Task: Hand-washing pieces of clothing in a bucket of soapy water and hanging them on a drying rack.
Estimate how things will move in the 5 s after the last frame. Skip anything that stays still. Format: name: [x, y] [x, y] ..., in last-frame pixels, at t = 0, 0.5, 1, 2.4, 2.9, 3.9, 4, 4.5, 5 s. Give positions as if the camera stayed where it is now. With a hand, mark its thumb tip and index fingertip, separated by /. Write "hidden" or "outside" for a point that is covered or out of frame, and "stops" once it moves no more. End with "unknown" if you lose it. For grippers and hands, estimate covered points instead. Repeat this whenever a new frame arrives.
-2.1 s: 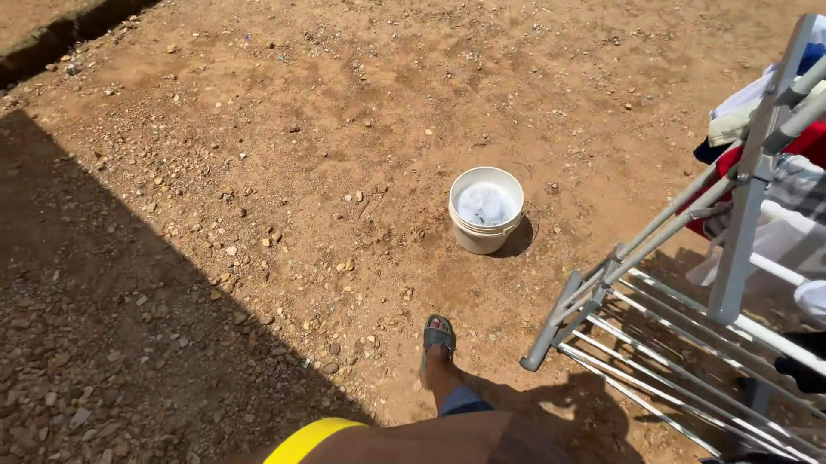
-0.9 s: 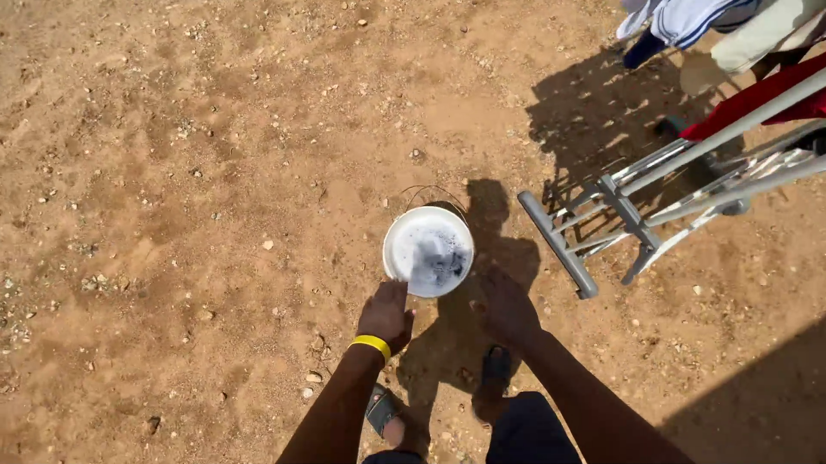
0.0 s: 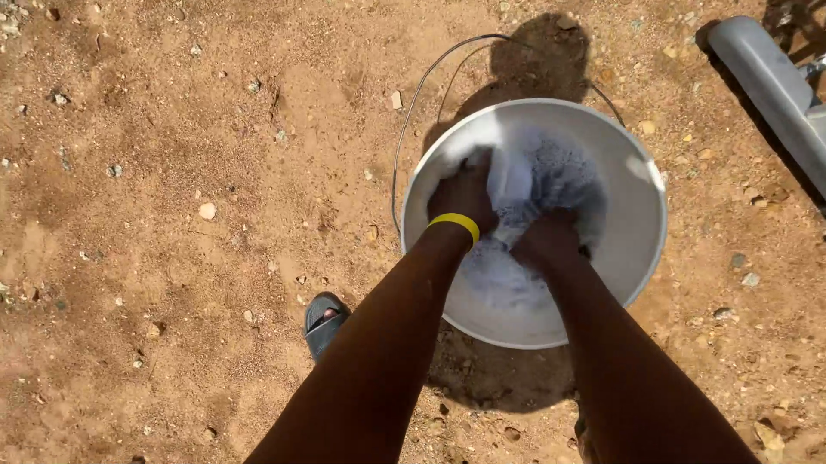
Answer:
navy underwear with yellow waistband: hidden hidden hidden [479, 207] [486, 254] [517, 270] [519, 262] [563, 336] outside
small white cloth: [508, 178] [472, 226] [488, 239] hidden [418, 213] hidden hidden hidden hidden
left hand: [480, 211]/[488, 155] [478, 275]/[474, 260] [481, 282]/[482, 272] [457, 192]/[427, 176] [467, 192]/[479, 217] [506, 179]/[497, 194] [509, 181]/[501, 188] [519, 166]/[547, 223] [511, 193]/[528, 247]
right hand: [506, 244]/[522, 213] [517, 258]/[509, 250] [507, 213]/[528, 169] [499, 195]/[520, 181] [497, 182]/[496, 214] [529, 216]/[514, 188] [524, 211]/[522, 179] [559, 173]/[510, 198] [547, 219]/[534, 220]

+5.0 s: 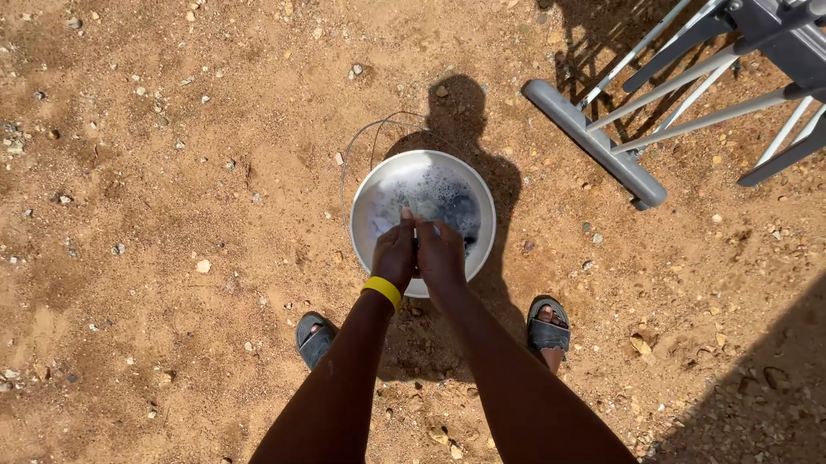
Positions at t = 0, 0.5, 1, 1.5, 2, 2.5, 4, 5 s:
navy underwear with yellow waistband: [440, 279] [459, 313] outside hidden hidden hidden hidden hidden
left hand: [404, 208]/[424, 235] [415, 271]/[425, 280] unknown
right hand: [422, 217]/[422, 221] [478, 361]/[467, 293] unknown

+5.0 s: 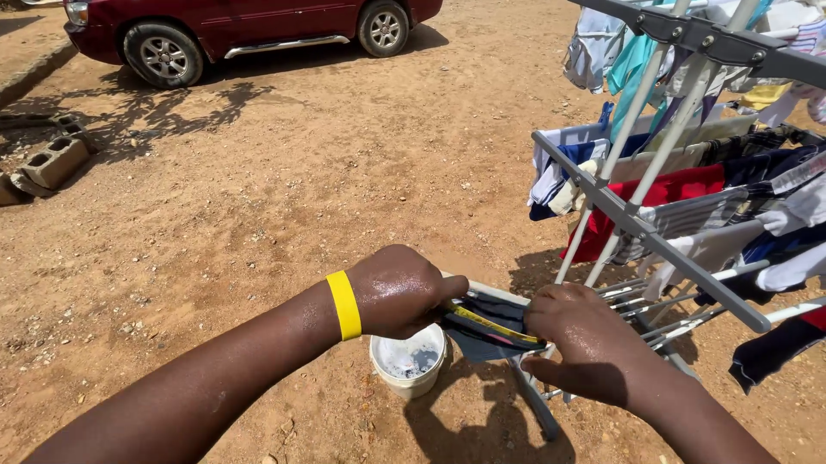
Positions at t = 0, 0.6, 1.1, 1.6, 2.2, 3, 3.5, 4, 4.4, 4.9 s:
navy underwear with yellow waistband: [490, 326] [496, 321] [518, 301] [558, 300] [541, 348] [574, 307] [527, 301] [524, 299] [519, 306] [514, 289]
left hand: [438, 319]/[445, 296] [436, 323]/[412, 302] [488, 312]/[468, 306] [606, 411]/[586, 345] [546, 323]/[537, 315] [542, 310]/[538, 338] [505, 249]/[521, 257] [498, 233]/[514, 246] [495, 229]/[511, 243] [491, 225]/[514, 228]
right hand: [529, 370]/[539, 342] [577, 363]/[573, 318] [542, 294]/[551, 264] [585, 294]/[602, 268] [572, 335]/[561, 329] [643, 264]/[612, 265] [543, 294]/[539, 292] [577, 292]/[574, 288] [563, 302]/[557, 296] [574, 305]/[574, 298]

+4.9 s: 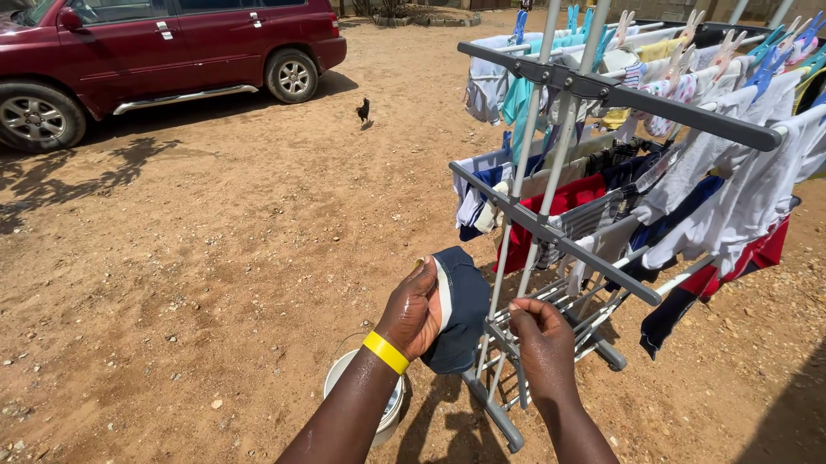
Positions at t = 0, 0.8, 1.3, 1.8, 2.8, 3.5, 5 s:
navy underwear with yellow waistband: [458, 309] [499, 345] [560, 350] [601, 320] [585, 266] [646, 219] [657, 259]
left hand: [426, 255]/[447, 254] [482, 302]/[484, 290] [548, 284]/[554, 282] [550, 294]/[552, 304] [531, 251]/[542, 265] [620, 208]/[613, 207] [648, 271]/[640, 274]
right hand: [509, 312]/[508, 306] [509, 318]/[506, 297] [618, 358]/[618, 357] [652, 344]/[661, 343] [643, 254]/[640, 248] [691, 210]/[687, 200] [670, 252]/[664, 246]

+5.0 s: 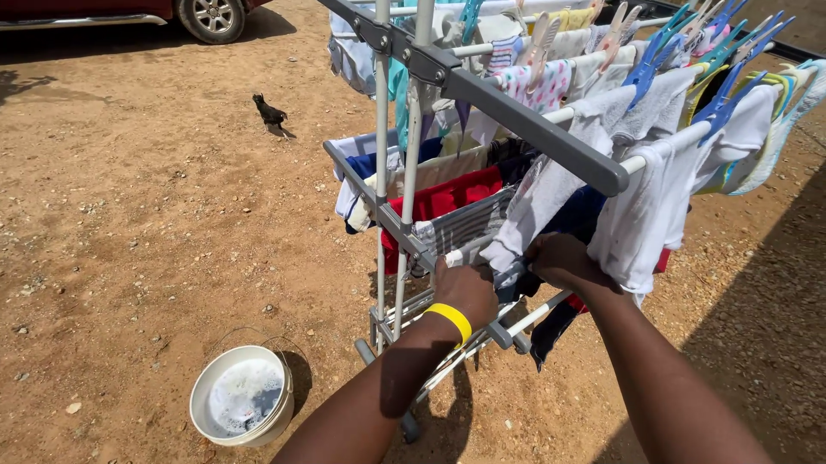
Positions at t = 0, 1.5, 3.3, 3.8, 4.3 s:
navy underwear with yellow waistband: [511, 278] [499, 285] hidden hidden [463, 303]
left hand: [487, 298]/[482, 300] [472, 254]/[475, 255] [421, 324]/[429, 315] [554, 262]/[555, 258] [476, 264]/[475, 264]

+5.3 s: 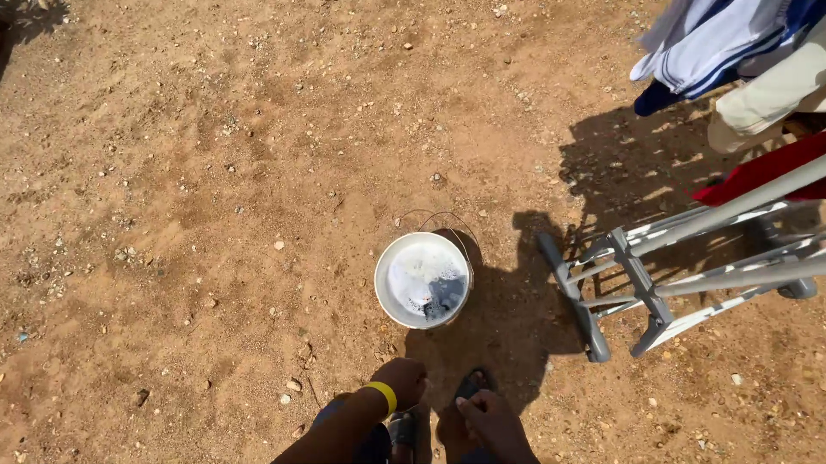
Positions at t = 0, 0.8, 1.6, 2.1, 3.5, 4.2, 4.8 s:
light grey garment: hidden [424, 262] [418, 261] [426, 287] [410, 281] [403, 274] [426, 286]
left hand: [422, 381]/[421, 381] [424, 270]/[422, 272] [421, 266]/[428, 276] [421, 279]/[428, 284] [419, 276]/[421, 270] [403, 262]/[406, 267] [421, 264]/[430, 272]
right hand: [460, 397]/[470, 413] [419, 287]/[414, 288] [420, 252]/[421, 265] [431, 277]/[433, 269] [422, 261]/[424, 270] [390, 274]/[394, 285] [435, 276]/[432, 277]

